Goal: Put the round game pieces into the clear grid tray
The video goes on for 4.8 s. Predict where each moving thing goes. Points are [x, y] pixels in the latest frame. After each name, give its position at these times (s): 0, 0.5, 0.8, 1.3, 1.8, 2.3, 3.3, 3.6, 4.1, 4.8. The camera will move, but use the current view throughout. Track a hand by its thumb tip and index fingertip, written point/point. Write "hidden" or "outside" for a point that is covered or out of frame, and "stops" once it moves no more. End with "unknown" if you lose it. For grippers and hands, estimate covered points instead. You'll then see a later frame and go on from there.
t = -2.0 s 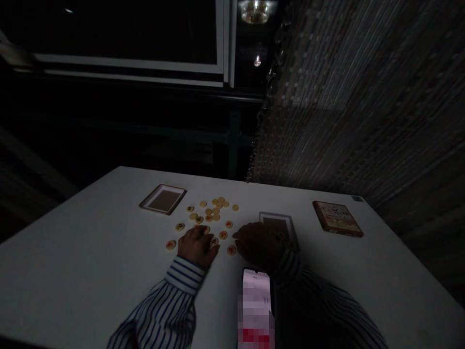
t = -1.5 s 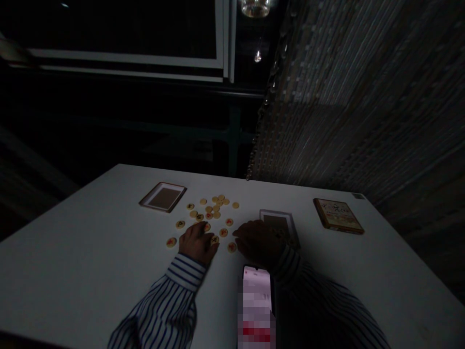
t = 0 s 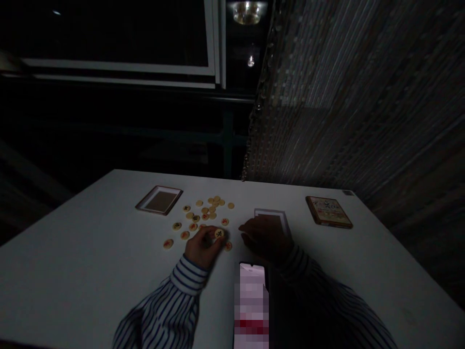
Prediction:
round wooden game piece with dark character: [219, 234] [228, 233] [237, 231] [248, 224] [256, 222] [259, 224] hidden hidden hidden hidden
left hand: [223, 237]/[219, 231] [234, 238]/[227, 232] [243, 236]/[237, 229] [254, 229]/[247, 221] [262, 225]/[259, 217] [261, 227]/[260, 220] [262, 228]/[262, 225] [262, 228]/[262, 225] [258, 232]/[257, 225] [259, 238]/[261, 227]
right hand: [245, 236]/[241, 231] [256, 234]/[251, 230] [264, 233]/[262, 231] [270, 231]/[267, 228] [277, 225]/[275, 223] [274, 223]/[273, 221] [266, 233]/[263, 229] [266, 231]/[265, 229] [274, 229]/[273, 225] [287, 226]/[284, 222]

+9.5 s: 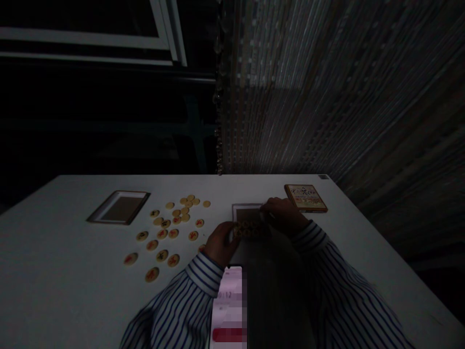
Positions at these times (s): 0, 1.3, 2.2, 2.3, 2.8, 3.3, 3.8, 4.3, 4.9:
round wooden game piece with dark character: [163, 255] hidden [158, 257] [158, 256] [160, 256] [161, 255] [152, 253] [157, 252] [180, 245]
left hand: [238, 236]/[238, 224] [152, 236]/[151, 227] [162, 258]/[163, 248] [162, 259]/[163, 247] [163, 259]/[165, 246] [162, 259]/[166, 246] [159, 256]/[158, 244] [164, 255]/[162, 243] [184, 247]/[183, 237]
right hand: [265, 214]/[261, 212] [239, 212]/[231, 207] [182, 246]/[179, 244] [181, 247]/[178, 244] [182, 251]/[176, 247] [182, 250]/[176, 246] [183, 246]/[178, 242] [194, 236]/[189, 231] [222, 224]/[217, 218]

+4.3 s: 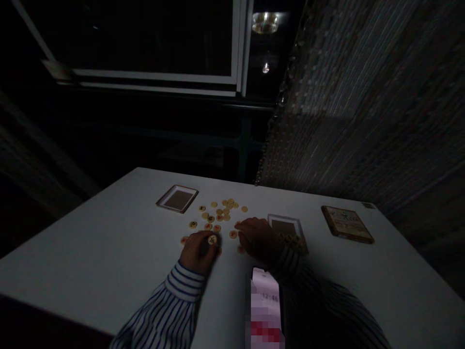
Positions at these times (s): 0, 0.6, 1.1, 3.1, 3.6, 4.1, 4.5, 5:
round wooden game piece with dark character: [212, 239] [231, 237] [246, 233] [272, 226] stops
left hand: [214, 243]/[213, 234] [232, 241]/[232, 232] [246, 238]/[247, 227] [273, 236]/[273, 224] [271, 234]/[269, 222] [269, 228]/[265, 223] stops
right hand: [241, 233]/[235, 229] [265, 229]/[259, 222] [276, 231]/[270, 224] [279, 230]/[277, 229] [279, 227]/[275, 225] [274, 224]/[271, 222] stops

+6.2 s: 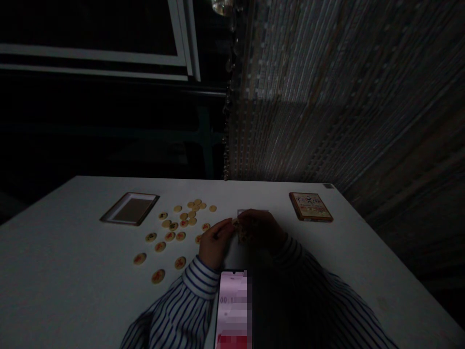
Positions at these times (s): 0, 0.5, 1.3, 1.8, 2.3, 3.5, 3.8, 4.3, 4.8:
left hand: [233, 227]/[233, 220] [234, 228]/[233, 222] [232, 227]/[234, 224] [235, 228]/[234, 222] [232, 226]/[231, 222] [243, 240]/[243, 230] [243, 241]/[244, 229] stops
right hand: [241, 221]/[238, 221] [240, 225]/[237, 221] [240, 228]/[236, 224] [240, 224]/[237, 220] [239, 231]/[234, 223] [264, 220]/[261, 209] [266, 219]/[264, 212] [267, 222]/[265, 217] [268, 223]/[266, 218]

